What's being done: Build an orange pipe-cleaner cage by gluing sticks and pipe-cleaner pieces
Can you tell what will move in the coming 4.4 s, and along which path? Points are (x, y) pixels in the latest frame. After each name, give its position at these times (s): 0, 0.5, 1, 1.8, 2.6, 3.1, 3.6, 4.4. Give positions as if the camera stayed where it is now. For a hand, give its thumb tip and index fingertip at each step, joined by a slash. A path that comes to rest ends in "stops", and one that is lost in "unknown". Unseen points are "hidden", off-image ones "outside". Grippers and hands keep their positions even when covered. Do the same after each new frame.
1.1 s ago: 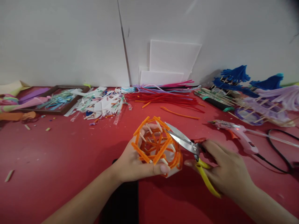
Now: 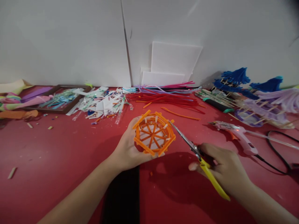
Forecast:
orange pipe-cleaner and stick cage: (154, 134) (156, 137) (148, 128) (148, 127) (147, 125) (139, 121) (140, 122) (152, 131)
yellow-handled scissors: (199, 156) (200, 156) (201, 155) (201, 156) (203, 160) (198, 163) (199, 164) (198, 150)
left hand: (163, 155)/(160, 129) (165, 161)/(153, 118) (156, 145)/(147, 113) (154, 144)/(149, 113) (152, 136)/(147, 118) (142, 126)/(149, 121) (140, 127)/(147, 119) (153, 137)/(152, 119)
right hand: (186, 161)/(204, 163) (188, 161)/(204, 163) (188, 161)/(204, 163) (188, 164)/(212, 166) (195, 171)/(206, 174) (191, 177)/(204, 179) (191, 177)/(210, 182) (190, 157)/(205, 152)

